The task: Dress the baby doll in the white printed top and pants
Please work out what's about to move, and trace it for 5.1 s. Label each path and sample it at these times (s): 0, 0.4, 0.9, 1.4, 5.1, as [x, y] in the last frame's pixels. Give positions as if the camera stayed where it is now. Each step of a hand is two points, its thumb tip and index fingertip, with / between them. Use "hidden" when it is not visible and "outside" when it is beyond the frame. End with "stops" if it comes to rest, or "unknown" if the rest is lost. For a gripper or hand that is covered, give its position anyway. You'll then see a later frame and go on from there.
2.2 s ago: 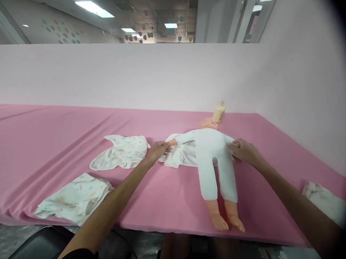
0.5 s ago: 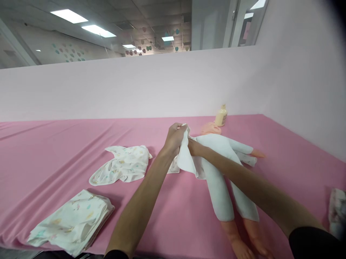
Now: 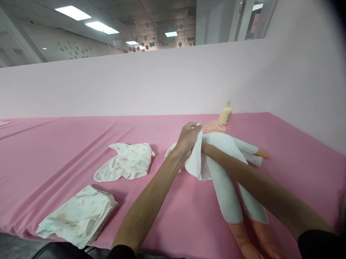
baby doll: [225, 151] [225, 153] [227, 156] [220, 156] [223, 163]
white printed long-sleeved top: [196, 157] [200, 161] [208, 163] [197, 147] hidden
left hand: [202, 125]/[200, 128] [209, 135]/[205, 137] [224, 141]/[218, 140] [243, 148]/[249, 139] [266, 150]/[261, 141]

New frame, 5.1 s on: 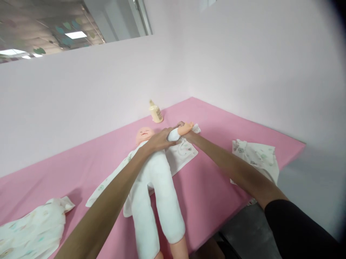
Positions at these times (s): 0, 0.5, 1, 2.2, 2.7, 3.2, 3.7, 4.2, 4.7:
baby doll: [152, 173] [154, 172] [157, 173] [158, 168] [157, 167] [147, 177] stops
white printed long-sleeved top: hidden hidden [181, 152] [179, 148] [167, 145] [163, 150] [160, 161] [159, 164] [153, 166]
left hand: [179, 141]/[178, 133] [187, 137]/[186, 128] [188, 132]/[183, 134] [173, 141]/[173, 139] [155, 149]/[152, 146] [134, 184]/[130, 185] [132, 188]/[124, 188] [125, 184]/[123, 186] [146, 192]/[139, 197]

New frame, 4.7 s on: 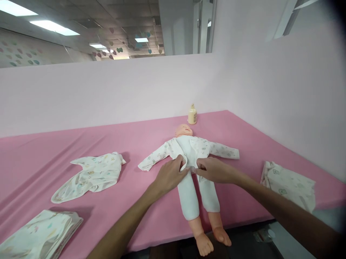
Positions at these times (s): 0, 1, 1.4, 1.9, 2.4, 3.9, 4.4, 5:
white printed long-sleeved top: [197, 151] [196, 158] [194, 155] [192, 157] [193, 155] [191, 152] stops
right hand: [195, 168]/[206, 169] [195, 136]/[193, 137] [191, 127]/[190, 128] [185, 134]/[185, 132] [187, 136]/[190, 136] [190, 134]/[191, 136] [190, 134]/[191, 136] [192, 135]/[187, 136]

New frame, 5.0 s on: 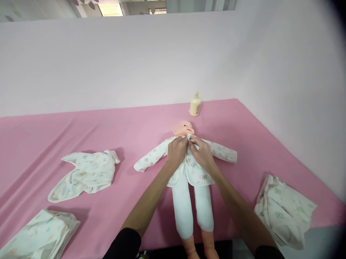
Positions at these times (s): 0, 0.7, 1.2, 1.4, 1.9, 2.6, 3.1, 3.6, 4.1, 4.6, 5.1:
left hand: [187, 141]/[187, 143] [185, 141]/[187, 145] [186, 141]/[188, 146] [184, 140]/[184, 146] [184, 139]/[184, 142] [185, 137]/[183, 142] [187, 143]/[185, 142] [176, 148]/[176, 149] [173, 145]/[175, 149] [183, 144]/[184, 151] [188, 147]/[189, 151]
right hand: [192, 143]/[187, 142] [191, 143]/[185, 136] [192, 145]/[184, 137] [191, 146]/[182, 139] [190, 148]/[180, 141] [189, 149]/[182, 138] [188, 147]/[189, 141] [192, 142]/[191, 142] [194, 150]/[191, 151] [198, 145]/[192, 144] [197, 145]/[189, 143]

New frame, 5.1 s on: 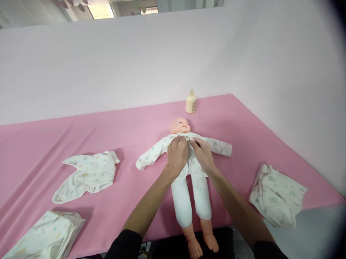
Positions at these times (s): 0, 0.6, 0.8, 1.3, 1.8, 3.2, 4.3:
left hand: [184, 142]/[186, 146] [184, 141]/[186, 147] [186, 141]/[188, 147] [186, 143]/[188, 146] [186, 140]/[185, 145] [186, 145]/[184, 150] [177, 156]/[179, 155]
right hand: [192, 140]/[185, 138] [192, 149]/[184, 137] [192, 150]/[185, 137] [192, 151]/[182, 139] [191, 154]/[184, 137] [193, 155]/[185, 140] [194, 165]/[192, 164]

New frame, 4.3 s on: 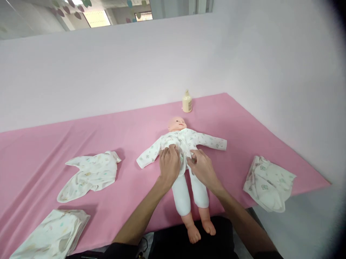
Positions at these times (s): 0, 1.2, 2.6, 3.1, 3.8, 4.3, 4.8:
left hand: [175, 151]/[176, 150] [174, 149]/[173, 152] [181, 154]/[184, 150] [181, 155]/[185, 153] stops
right hand: [191, 159]/[189, 158] [195, 154]/[191, 155] [192, 152]/[185, 148] [188, 154]/[181, 152] [185, 152]/[181, 147] [186, 152]/[183, 148] [186, 152]/[184, 149]

